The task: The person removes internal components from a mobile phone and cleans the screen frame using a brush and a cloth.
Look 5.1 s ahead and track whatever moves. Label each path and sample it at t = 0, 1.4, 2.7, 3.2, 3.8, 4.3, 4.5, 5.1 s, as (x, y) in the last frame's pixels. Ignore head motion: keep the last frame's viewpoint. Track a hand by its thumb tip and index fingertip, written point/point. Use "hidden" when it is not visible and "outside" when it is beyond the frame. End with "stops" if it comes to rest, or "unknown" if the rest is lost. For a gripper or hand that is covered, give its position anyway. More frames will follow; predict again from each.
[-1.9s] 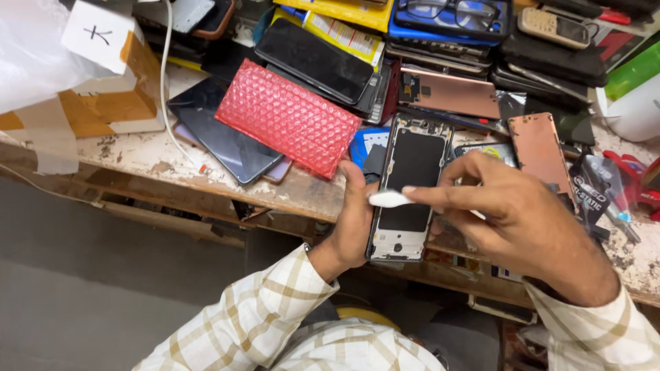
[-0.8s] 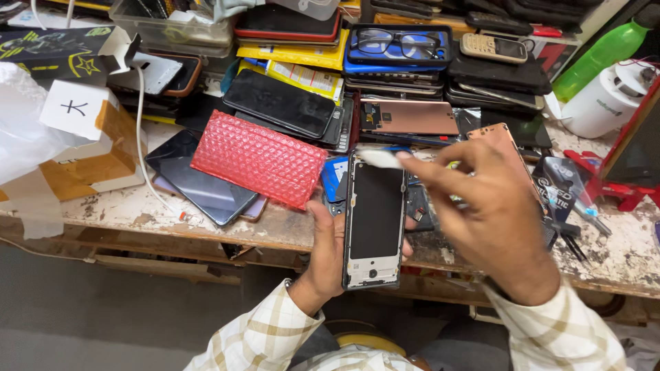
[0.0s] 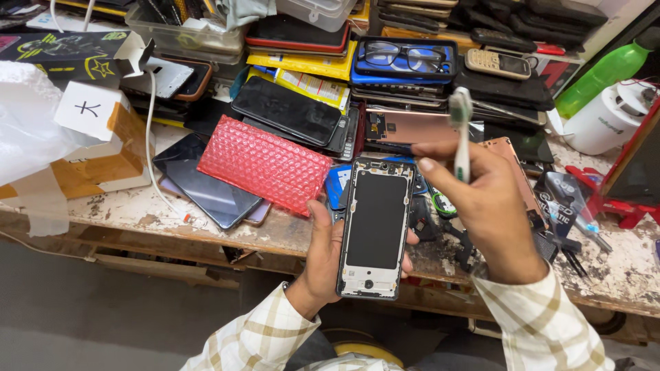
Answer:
white and green toothbrush: (462, 155) (419, 189) (428, 158) (425, 158) (476, 143) (406, 188) (403, 167) (413, 165)
left hand: (306, 204)/(403, 210) (313, 205)/(403, 211) (320, 205)/(408, 219) (324, 207)/(408, 220) (313, 191)/(398, 202) (314, 194)/(400, 206) (319, 196)/(405, 212) (321, 196)/(406, 211)
right hand: (424, 165)/(419, 148) (451, 203)/(429, 170) (416, 164)/(403, 169) (416, 166)/(404, 172) (478, 149)/(455, 139) (435, 216)/(413, 183) (433, 188)/(409, 159) (445, 185)/(430, 164)

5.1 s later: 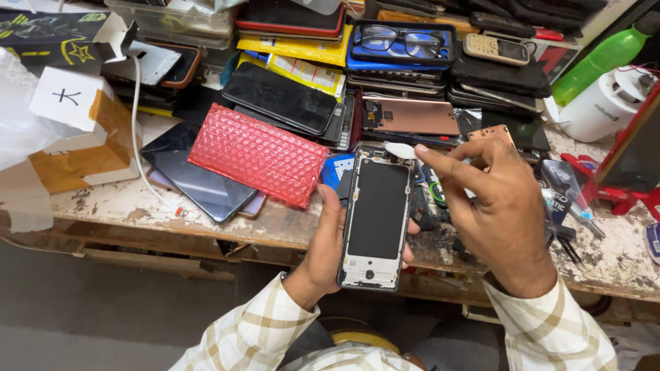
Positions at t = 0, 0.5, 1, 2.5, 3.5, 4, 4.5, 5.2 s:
white and green toothbrush: (412, 154) (451, 150) (438, 162) (587, 195) (563, 178) (453, 167) (399, 271) (415, 204)
left hand: (319, 186)/(405, 201) (313, 185)/(400, 196) (319, 186)/(404, 199) (308, 184)/(394, 190) (313, 189)/(401, 200) (319, 191)/(402, 201) (318, 187)/(404, 199) (320, 186)/(406, 208)
right hand: (445, 175)/(431, 153) (469, 172)/(460, 145) (458, 180)/(438, 154) (588, 218)/(579, 208) (562, 208)/(565, 183) (474, 203)/(456, 168) (447, 269)/(411, 249) (441, 237)/(412, 209)

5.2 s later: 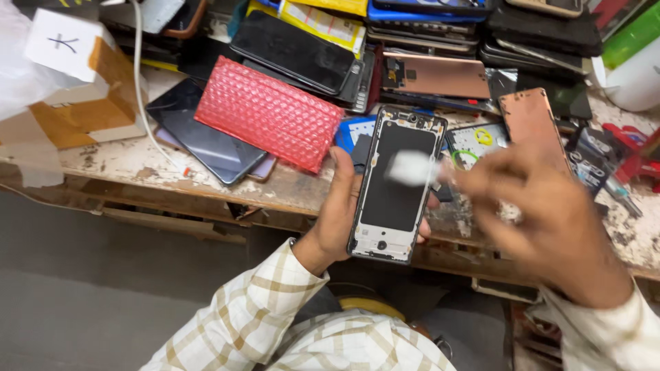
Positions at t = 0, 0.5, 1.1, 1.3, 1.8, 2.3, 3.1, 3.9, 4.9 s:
disassembled smartphone frame: (396, 188) (391, 189) (394, 189) (391, 190) (386, 190) (392, 189) (399, 180) (396, 174) (393, 177)
white and green toothbrush: (435, 172) (444, 206) (480, 195) (527, 155) (502, 155) (443, 194) (400, 246) (413, 245) (401, 286)
left hand: (333, 150)/(425, 177) (330, 150)/(427, 169) (328, 145)/(424, 171) (324, 144)/(421, 167) (319, 143)/(420, 167) (323, 145)/(424, 169) (324, 148)/(426, 168) (330, 152)/(421, 176) (325, 155)/(419, 184)
right hand: (462, 209)/(433, 177) (484, 226)/(453, 209) (515, 228)/(487, 197) (530, 175)/(530, 140) (507, 174)/(499, 134) (482, 230)/(450, 190) (439, 260)/(403, 227) (401, 248)/(399, 221) (374, 246)/(386, 234)

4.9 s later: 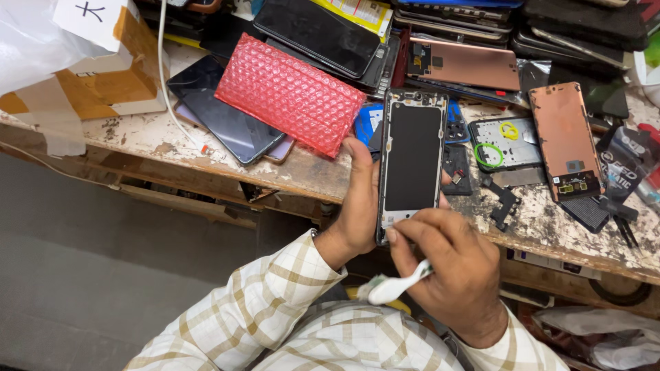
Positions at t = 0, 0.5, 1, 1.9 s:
disassembled smartphone frame: (412, 166) (410, 164) (404, 163) (385, 178)
white and green toothbrush: (415, 276) (476, 188) (498, 207) (657, 182)
left hand: (344, 139)/(439, 175) (337, 129)/(439, 143) (333, 131)/(431, 141) (314, 151)/(408, 148)
right hand: (389, 234)/(402, 222) (485, 192)/(498, 191) (493, 220)/(512, 214) (659, 198)/outside

